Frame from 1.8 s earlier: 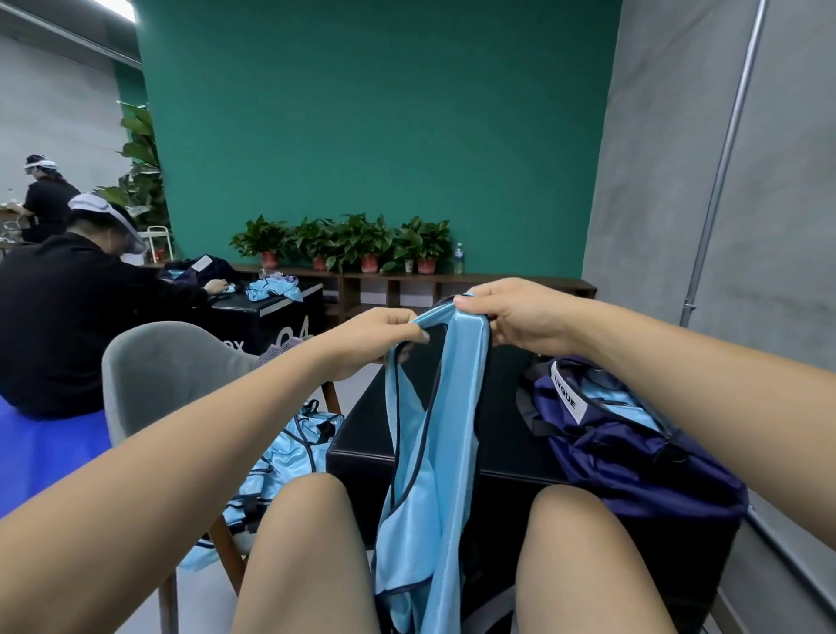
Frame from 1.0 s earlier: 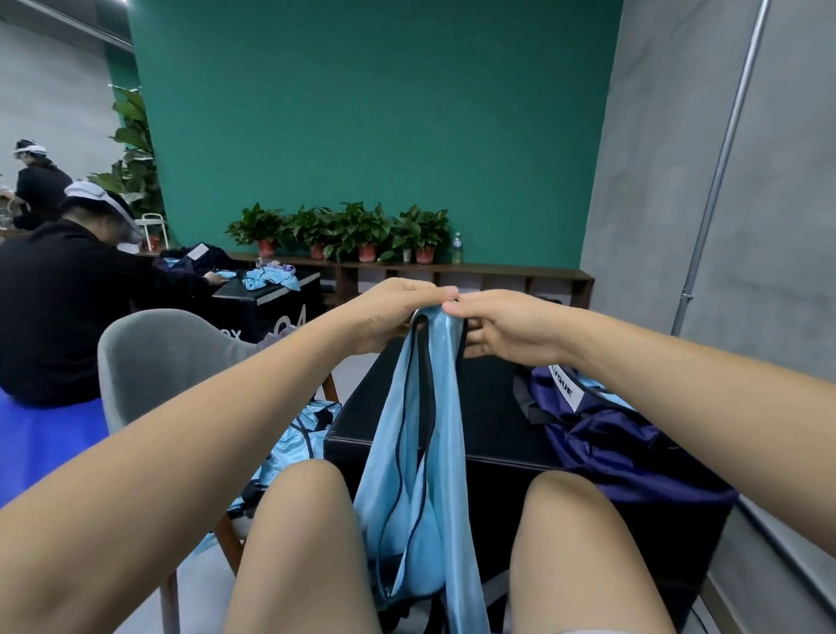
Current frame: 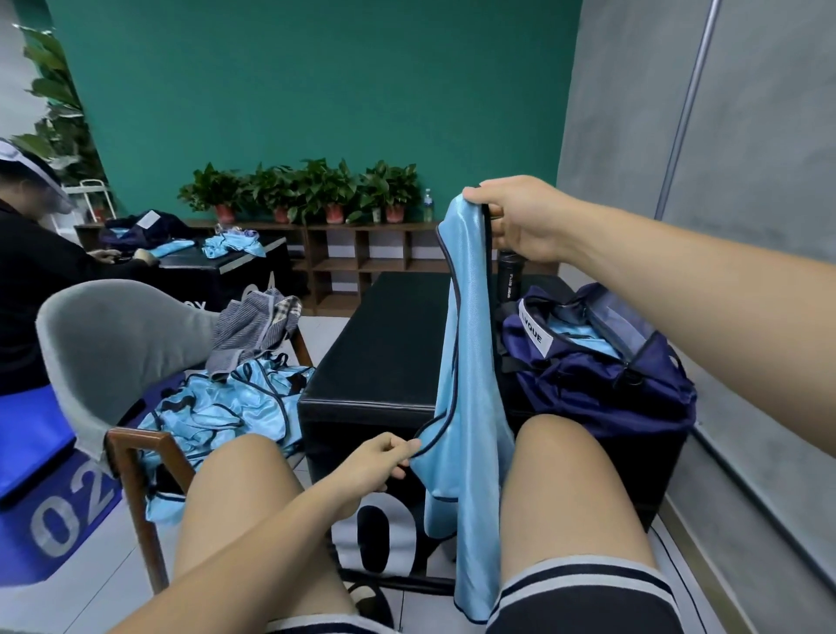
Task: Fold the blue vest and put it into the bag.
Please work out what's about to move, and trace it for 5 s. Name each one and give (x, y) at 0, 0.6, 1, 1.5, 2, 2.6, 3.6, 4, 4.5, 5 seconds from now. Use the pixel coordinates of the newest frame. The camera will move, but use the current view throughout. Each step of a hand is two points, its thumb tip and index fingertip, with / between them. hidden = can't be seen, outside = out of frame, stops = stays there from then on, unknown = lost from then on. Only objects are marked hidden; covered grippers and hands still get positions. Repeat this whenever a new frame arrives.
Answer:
light blue sports vest: (468, 412) (456, 415) (413, 408) (401, 371) (404, 349) (410, 374) (412, 381) (414, 390) (412, 379) (409, 360)
left hand: (418, 441)/(408, 457) (360, 386)/(351, 393) (306, 276)/(303, 286) (274, 184)/(275, 185) (296, 177)/(287, 181) (343, 261)/(336, 258) (360, 264)/(360, 266) (373, 277)/(360, 259) (366, 300)/(362, 297) (349, 349)/(341, 347)
right hand: (462, 198)/(476, 202) (486, 192)/(496, 198) (495, 200)/(514, 201) (521, 186)/(549, 183) (511, 185)/(530, 173) (501, 265)/(508, 265) (489, 257)/(484, 259) (465, 266)/(475, 253) (460, 298)/(460, 300) (458, 338)/(455, 339)

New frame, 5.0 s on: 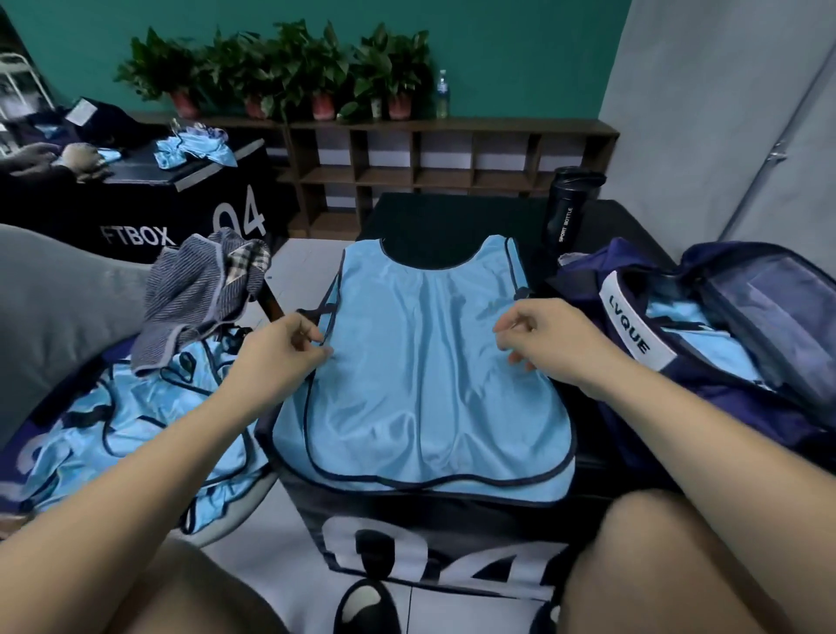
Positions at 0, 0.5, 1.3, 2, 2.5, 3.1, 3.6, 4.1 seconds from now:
left hand: (330, 347)/(317, 344) (328, 423)/(305, 429) (276, 419)/(272, 426) (289, 449)/(272, 455) (280, 456)/(260, 457) (311, 369)/(310, 361) (368, 378)/(353, 344) (387, 330)/(377, 310)
right hand: (505, 337)/(500, 337) (567, 426)/(575, 417) (574, 427)/(583, 432) (569, 470)/(574, 456) (583, 475)/(583, 452) (530, 400)/(522, 385) (495, 371)/(534, 352) (467, 328)/(486, 303)

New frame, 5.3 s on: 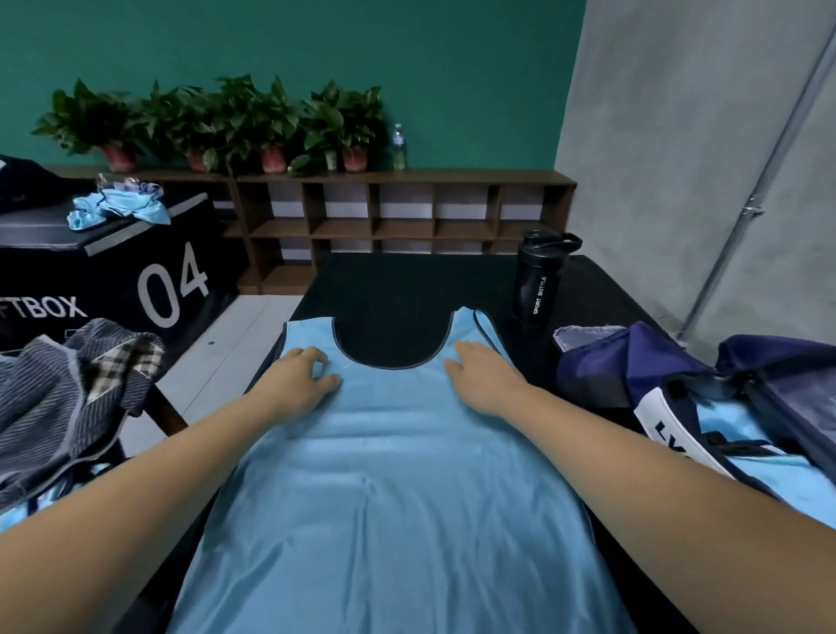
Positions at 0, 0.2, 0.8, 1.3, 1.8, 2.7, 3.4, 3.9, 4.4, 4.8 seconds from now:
light blue sports vest: (398, 484) (404, 473) (403, 465) (407, 461) (385, 474) (377, 485) (390, 573) outside outside outside
left hand: (339, 375)/(323, 357) (338, 364)/(325, 348) (338, 364)/(327, 346) (338, 363)/(328, 347) (329, 355)/(321, 349) (301, 320)/(297, 317) (251, 374)/(251, 380) outside outside outside
right hand: (453, 360)/(464, 365) (452, 355)/(467, 357) (470, 325)/(470, 312) (469, 313)/(470, 308) (471, 382)/(471, 372) (475, 379)/(473, 373) (512, 386)/(516, 394) outside outside outside

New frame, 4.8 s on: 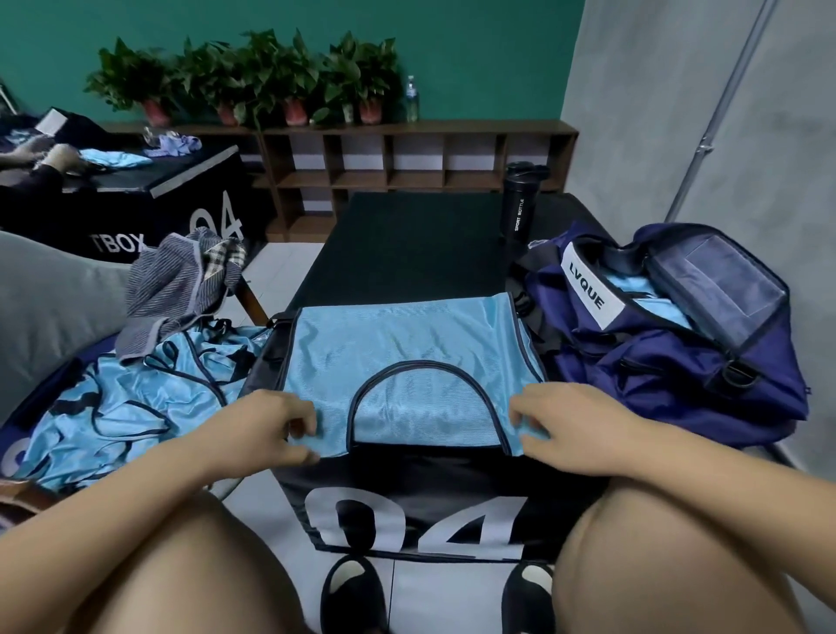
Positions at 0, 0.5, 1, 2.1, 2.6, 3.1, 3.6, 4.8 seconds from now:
light blue sports vest: (408, 375) (414, 375) (412, 372) (397, 353) (406, 349) (407, 345) (393, 341) (414, 358)
left hand: (315, 455)/(305, 438) (303, 351)/(275, 365) (296, 346)/(280, 355) (350, 276)/(354, 269) (417, 277)/(413, 272) (417, 316)/(419, 307) (435, 438)/(436, 413) (357, 348)/(360, 346)
right hand: (526, 435)/(520, 424) (505, 340)/(527, 340) (537, 342)/(539, 327) (445, 416)/(444, 406) (433, 413)/(440, 401) (476, 403)/(464, 382) (495, 391)/(480, 380) (491, 338)/(484, 321)

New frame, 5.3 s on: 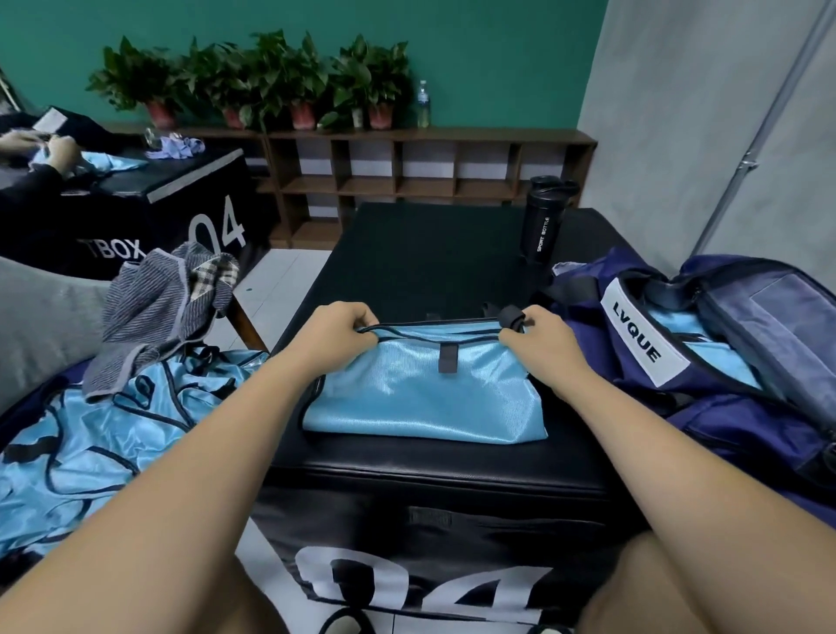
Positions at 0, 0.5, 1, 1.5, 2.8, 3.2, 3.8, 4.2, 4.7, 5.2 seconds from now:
light blue sports vest: (426, 386) (426, 382) (432, 385) (424, 383) (386, 377) (414, 375) (427, 377) (427, 374) (424, 375) (419, 365)
left hand: (369, 338)/(373, 339) (352, 313)/(353, 300) (403, 374)/(415, 356) (390, 363)/(378, 326) (307, 330)/(290, 335) (393, 322)/(376, 323) (450, 351)/(441, 335) (412, 423)/(413, 408) (414, 438)/(409, 414) (398, 428)/(393, 421)
right hand: (505, 332)/(513, 333) (509, 327)/(515, 309) (474, 364)/(467, 356) (473, 356)/(475, 319) (487, 363)/(486, 361) (473, 373)/(468, 365) (466, 358)/(474, 364) (453, 372)/(469, 377) (448, 371)/(453, 363) (415, 438)/(415, 395)

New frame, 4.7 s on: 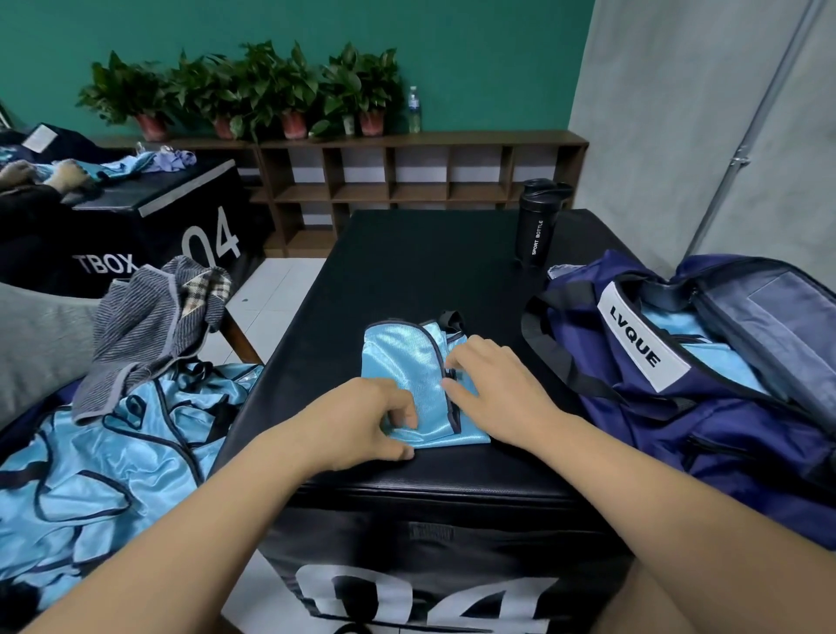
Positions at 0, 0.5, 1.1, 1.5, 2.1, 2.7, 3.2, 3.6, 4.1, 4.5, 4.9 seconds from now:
light blue sports vest: (421, 386) (415, 376) (423, 397) (421, 392) (423, 401) (428, 391) (575, 346) (756, 270) (752, 297) (687, 331) (659, 330)
navy duffel bag: (699, 388) (699, 388) (699, 388) (699, 388) (699, 388) (699, 388) (699, 388) (699, 388) (727, 422) (721, 416) (709, 419)
left hand: (412, 452)/(406, 427) (395, 441)/(390, 434) (397, 362)/(393, 378) (378, 358)/(368, 382) (381, 362)/(363, 384) (396, 342)/(377, 359) (535, 273)/(526, 289) (659, 242)/(651, 223) (636, 264)/(639, 260) (646, 244)/(641, 244) (634, 263)/(624, 259)
right hand: (445, 381)/(450, 372) (413, 452)/(412, 407) (442, 370)/(447, 376) (448, 360)/(447, 361) (464, 370)/(473, 372) (458, 356)/(453, 326) (550, 330)/(542, 286) (721, 249)/(719, 216) (736, 272)/(724, 242) (682, 302)/(646, 290) (671, 303)/(635, 272)

